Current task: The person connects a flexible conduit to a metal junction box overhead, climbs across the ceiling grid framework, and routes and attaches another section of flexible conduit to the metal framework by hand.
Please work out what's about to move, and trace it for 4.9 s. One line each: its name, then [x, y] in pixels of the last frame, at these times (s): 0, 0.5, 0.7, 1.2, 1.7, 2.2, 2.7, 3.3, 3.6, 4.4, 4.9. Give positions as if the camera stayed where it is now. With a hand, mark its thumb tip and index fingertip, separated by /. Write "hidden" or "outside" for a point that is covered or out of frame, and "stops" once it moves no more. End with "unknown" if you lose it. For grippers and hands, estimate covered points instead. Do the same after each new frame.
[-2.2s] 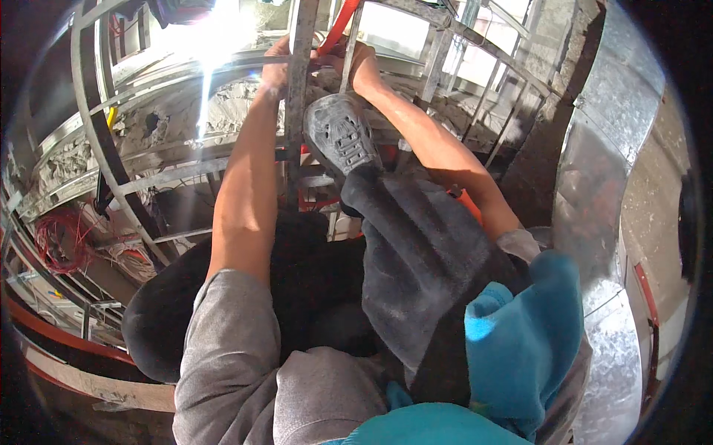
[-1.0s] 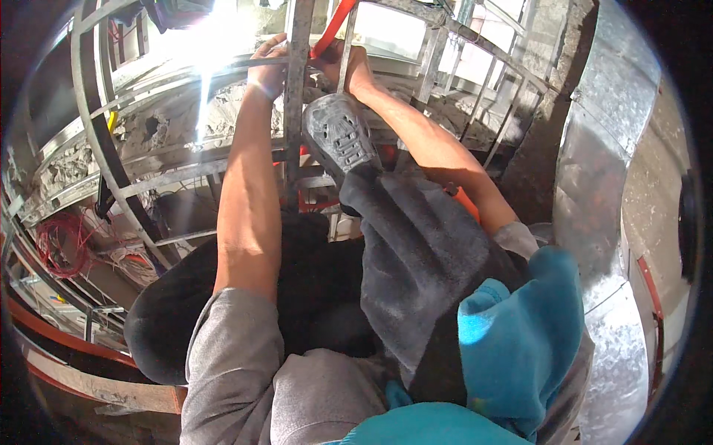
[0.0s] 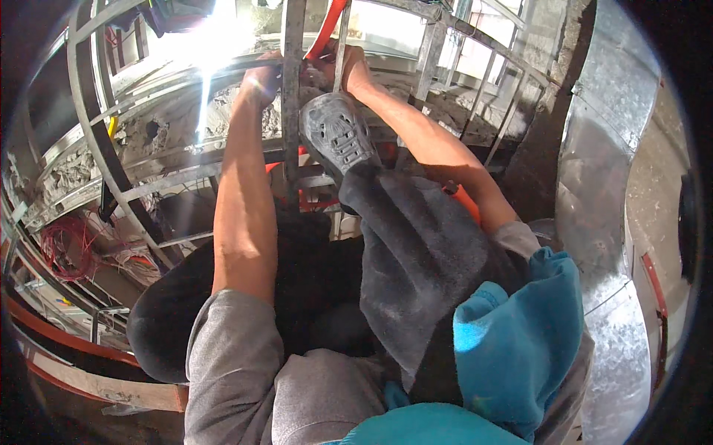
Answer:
left hand: [292, 70]/[298, 64] [286, 75]/[285, 71] [284, 78]/[285, 77] [287, 65]/[288, 61] [299, 59]/[304, 53] [298, 58]/[303, 56] [298, 56]/[307, 56] [290, 56]/[302, 59] [301, 61]/[310, 62] [295, 61]/[293, 52] [296, 58]/[298, 49]
right hand: [311, 60]/[316, 53] [303, 53]/[301, 49] [307, 63]/[304, 49] [307, 66]/[304, 48] [304, 66]/[309, 44] [305, 69]/[310, 56] [298, 73]/[297, 55] [321, 64]/[319, 56] [329, 62]/[332, 58] [306, 53]/[302, 46] [301, 59]/[305, 47]

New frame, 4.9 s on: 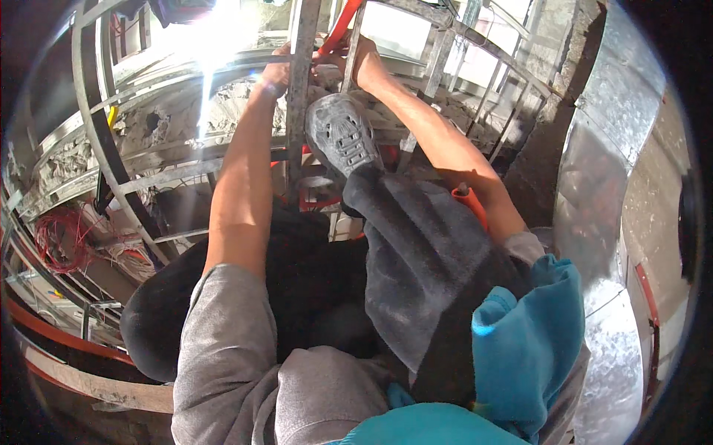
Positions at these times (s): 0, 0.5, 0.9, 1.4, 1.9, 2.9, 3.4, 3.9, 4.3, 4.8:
left hand: [314, 56]/[316, 47] [317, 76]/[319, 69] [300, 47]/[313, 48] [308, 74]/[310, 60] [300, 66]/[304, 59] [310, 76]/[308, 68] [321, 65]/[325, 70] [310, 62]/[309, 70] [323, 60]/[334, 54] [317, 63]/[330, 59]
right hand: [319, 58]/[324, 45] [331, 57]/[333, 50] [318, 56]/[320, 51] [340, 57]/[337, 53] [330, 52]/[328, 50] [323, 56]/[327, 51] [322, 58]/[328, 47] [323, 81]/[322, 58] [326, 80]/[326, 56] [341, 72]/[344, 65]

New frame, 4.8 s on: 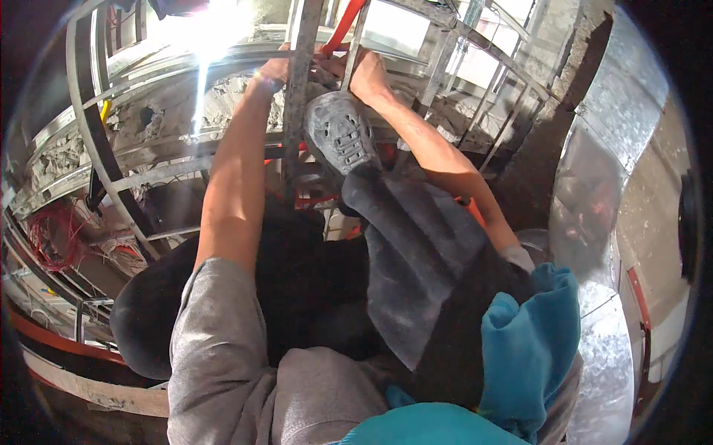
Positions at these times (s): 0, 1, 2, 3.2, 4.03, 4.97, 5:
left hand: [313, 56]/[326, 52] [317, 46]/[326, 37] [309, 47]/[310, 48] [303, 65]/[307, 57] [306, 52]/[311, 44] [324, 46]/[338, 50] [323, 44]/[336, 48]
right hand: [337, 66]/[340, 59] [340, 46]/[339, 41] [333, 45]/[336, 38] [325, 49]/[329, 42] [322, 74]/[318, 56] [319, 61]/[333, 40] [319, 59]/[332, 40]

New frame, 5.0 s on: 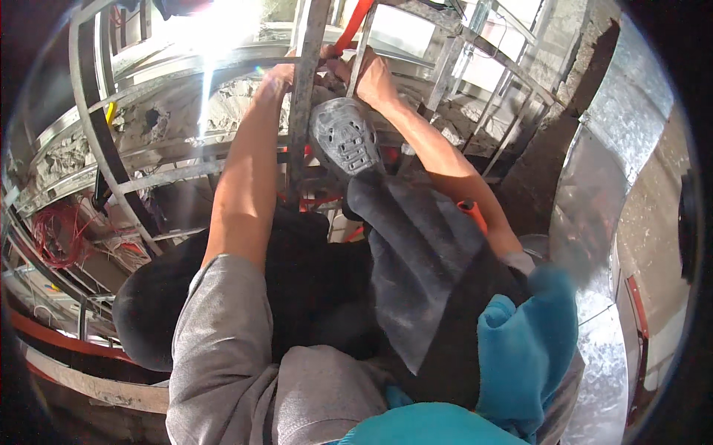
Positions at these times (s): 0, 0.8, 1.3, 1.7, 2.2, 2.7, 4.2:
left hand: [330, 52]/[342, 55] [334, 51]/[337, 54] [320, 59]/[326, 53] [318, 46]/[323, 37] [314, 44]/[322, 43] [296, 38]/[300, 29] [314, 51]/[315, 45]
right hand: [326, 67]/[338, 48] [341, 66]/[350, 61] [339, 56]/[334, 49] [329, 52]/[323, 43] [320, 57]/[326, 43] [327, 51]/[332, 43] [312, 71]/[322, 55]

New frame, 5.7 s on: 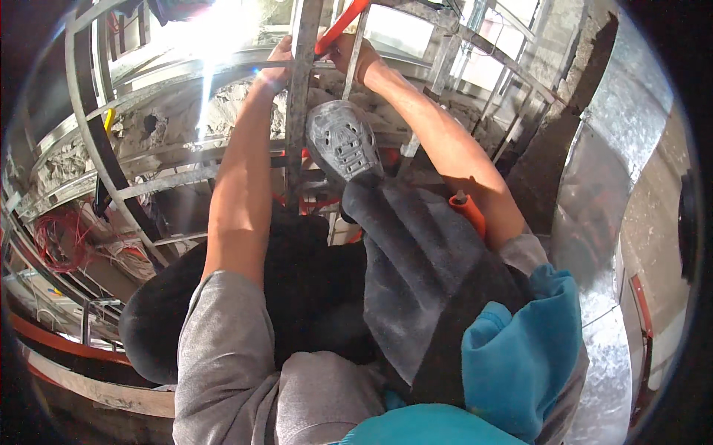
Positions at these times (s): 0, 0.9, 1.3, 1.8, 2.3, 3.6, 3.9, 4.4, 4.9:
orange flexible conduit: [342, 23] [344, 26] [340, 24] [359, 27] [348, 27] [349, 30] [331, 26] [344, 22] [356, 26]
left hand: [311, 47]/[319, 38] [290, 43]/[295, 40] [289, 63]/[296, 55] [330, 63]/[329, 67] [311, 62]/[314, 70] [314, 66]/[323, 61] [294, 56]/[303, 46] [303, 60]/[306, 50] [309, 65]/[311, 59]
right hand: [326, 54]/[322, 48] [324, 55]/[325, 51] [318, 54]/[321, 46] [334, 61]/[342, 48] [315, 82]/[330, 54] [343, 69]/[341, 63] [321, 57]/[314, 50] [320, 53]/[316, 39] [331, 54]/[333, 46]

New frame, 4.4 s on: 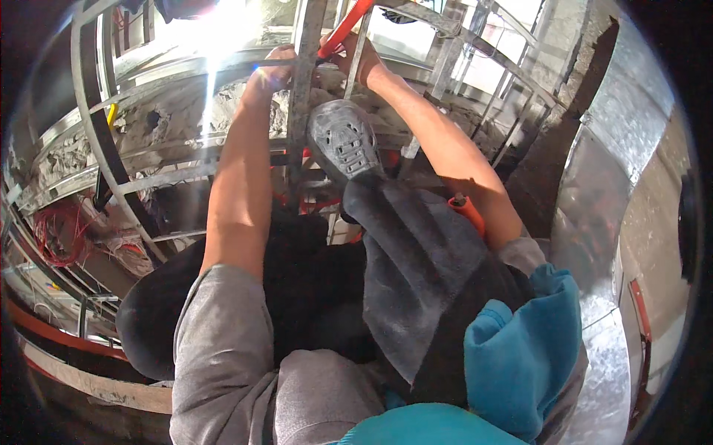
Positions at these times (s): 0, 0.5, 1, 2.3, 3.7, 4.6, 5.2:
orange flexible conduit: [345, 27] [357, 30] [360, 32] [345, 34] [352, 29] [348, 32] [358, 26]
left hand: [305, 63]/[308, 54] [311, 68]/[313, 62] [305, 62]/[304, 70] [295, 79]/[297, 85] [334, 63]/[341, 60] [314, 64]/[321, 55] [314, 60]/[316, 55]
right hand: [322, 56]/[318, 43] [332, 57]/[334, 49] [338, 59]/[342, 53] [327, 91]/[327, 79] [333, 71]/[330, 64] [339, 59]/[334, 58] [333, 59]/[336, 50]

